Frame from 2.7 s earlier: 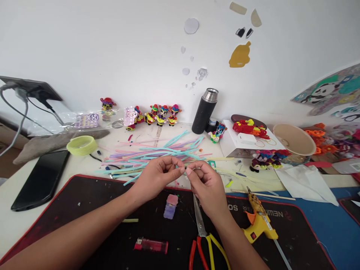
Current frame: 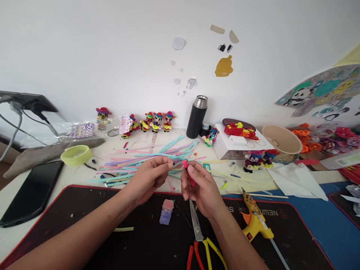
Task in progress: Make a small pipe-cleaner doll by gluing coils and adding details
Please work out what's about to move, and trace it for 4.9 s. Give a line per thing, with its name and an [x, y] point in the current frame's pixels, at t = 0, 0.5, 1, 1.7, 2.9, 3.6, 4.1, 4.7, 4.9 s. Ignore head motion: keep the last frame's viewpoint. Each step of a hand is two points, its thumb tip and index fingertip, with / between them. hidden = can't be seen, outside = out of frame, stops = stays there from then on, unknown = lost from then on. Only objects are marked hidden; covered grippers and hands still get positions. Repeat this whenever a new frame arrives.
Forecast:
red lighter: [190, 176] hidden hidden [181, 178] [184, 181] [184, 181] [191, 172] stops
tiny black pipe-cleaner coil: [174, 164] [176, 166] [175, 164] [176, 167] [180, 173] [180, 172] [179, 169] [180, 172] [179, 172]
left hand: [177, 163]/[170, 168] [179, 166]/[173, 171] [178, 164]/[166, 173] [179, 167]/[174, 171] [182, 172]/[174, 178] [182, 170]/[172, 177] [180, 168]/[172, 175] [184, 171]/[178, 174] [183, 170]/[176, 174]
right hand: [187, 165]/[184, 171] [188, 166]/[186, 178] [178, 171]/[174, 184] [173, 176]/[182, 191] [174, 178]/[178, 189] [174, 177]/[181, 188] [180, 169]/[182, 174] stops

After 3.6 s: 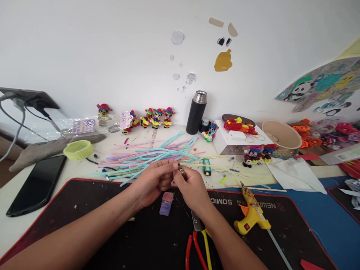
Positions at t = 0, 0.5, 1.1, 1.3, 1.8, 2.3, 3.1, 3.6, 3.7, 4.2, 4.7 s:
red lighter: [183, 174] [190, 166] [191, 165] [191, 166] [189, 168] [188, 168] [185, 167] [183, 168] [183, 169] [182, 174] [182, 174]
tiny black pipe-cleaner coil: [179, 165] [178, 162] [179, 165] [179, 165] [177, 167] [177, 167] [172, 158] [172, 158] [173, 159] [176, 163] [177, 165]
left hand: [181, 163]/[171, 170] [179, 161]/[172, 168] [183, 163]/[178, 168] [182, 163]/[176, 167] [182, 169]/[176, 170] [179, 171]/[174, 172] [174, 158]/[169, 162] [175, 158]/[168, 163] [176, 158]/[169, 163] [178, 163]/[172, 167] [178, 165]/[174, 168]
right hand: [174, 170]/[180, 181] [179, 162]/[182, 167] [180, 163]/[182, 168] [180, 163]/[183, 169] [178, 166]/[181, 172] [177, 167]/[179, 173] [176, 163]/[179, 174] [175, 164]/[176, 178] [174, 166]/[178, 180] [173, 170]/[182, 184] [173, 172]/[180, 184]

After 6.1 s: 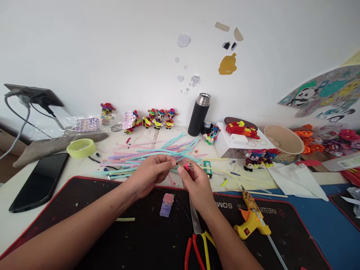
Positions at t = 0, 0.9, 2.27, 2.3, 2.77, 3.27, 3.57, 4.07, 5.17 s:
red lighter: [190, 170] [191, 168] [191, 169] [191, 169] [191, 167] [190, 168] [190, 168] [191, 168] [177, 181]
tiny black pipe-cleaner coil: [177, 163] [179, 165] [179, 168] [179, 168] [177, 165] [177, 165] [179, 167] hidden [167, 177]
left hand: [181, 162]/[173, 167] [182, 164]/[177, 169] [184, 170]/[177, 171] [184, 171]/[177, 171] [181, 166]/[175, 169] [180, 166]/[175, 167] [182, 167]/[176, 170] [170, 152]/[172, 159] [159, 149]/[177, 155]
right hand: [179, 166]/[182, 175] [180, 167]/[181, 169] [180, 167]/[182, 172] [180, 167]/[182, 172] [181, 164]/[182, 170] [181, 164]/[182, 172] [179, 166]/[182, 173] [180, 165]/[183, 172] [166, 181]/[168, 185]

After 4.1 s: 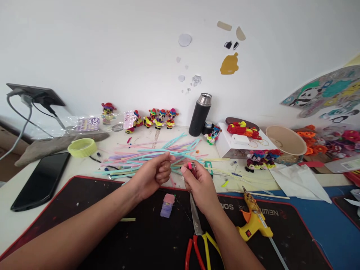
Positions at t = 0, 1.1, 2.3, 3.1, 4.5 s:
red lighter: [192, 168] [178, 182] [180, 181] [180, 181] [175, 186]
left hand: [171, 152]/[173, 160] [160, 149]/[178, 155] [157, 147]/[178, 156] [158, 150]/[179, 158] [159, 150]/[177, 158]
right hand: [181, 166]/[184, 172] [167, 182]/[169, 186] [170, 180]/[169, 179] [170, 180]/[170, 181] [167, 185]/[165, 183]

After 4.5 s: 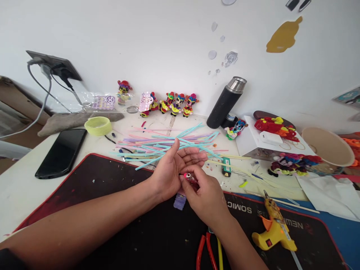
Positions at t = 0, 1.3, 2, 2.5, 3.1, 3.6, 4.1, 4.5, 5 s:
red lighter: [191, 179] [206, 170] [209, 169] [210, 170] [212, 169] [216, 168] [214, 164] [206, 166] [207, 173]
tiny black pipe-cleaner coil: hidden [196, 164] [197, 164] [197, 164] [198, 164] [200, 164] [199, 157] stops
left hand: [177, 138]/[197, 150] [200, 165]/[192, 168] [202, 166]/[193, 167] [202, 164]/[193, 168] [201, 165]/[193, 166] [204, 166]/[195, 168] [202, 157]/[194, 159] stops
right hand: [183, 178]/[181, 174] [198, 166]/[198, 169] [199, 166]/[198, 169] [199, 165]/[198, 168] [199, 165]/[198, 167] [203, 162]/[201, 165] [204, 159]/[201, 169] [199, 163]/[192, 171] [197, 166]/[203, 185]

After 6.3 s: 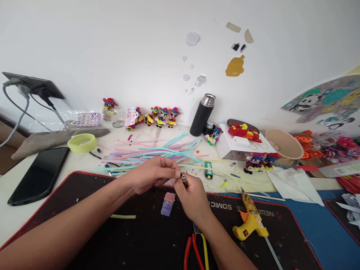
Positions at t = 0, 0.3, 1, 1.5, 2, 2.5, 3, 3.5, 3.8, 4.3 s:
red lighter: [184, 179] [184, 180] [189, 174] [194, 171] [197, 171] [181, 182] [181, 184] [187, 178] [184, 181] [183, 181]
tiny black pipe-cleaner coil: [181, 173] [181, 174] [180, 165] [181, 169] hidden hidden hidden [165, 181] stops
left hand: [182, 175]/[176, 178] [183, 174]/[177, 177] [183, 165]/[175, 169] [184, 169]/[177, 173] [179, 155]/[177, 165] [166, 151]/[182, 156] [166, 150]/[181, 159] [164, 145]/[181, 155] stops
right hand: [175, 178]/[180, 190] [175, 178]/[180, 189] [179, 170]/[183, 179] [183, 168]/[183, 171] [184, 167]/[185, 172] [170, 180]/[170, 182] [169, 182]/[169, 183] [175, 175]/[174, 176] [172, 177]/[171, 177] [172, 180]/[171, 179]

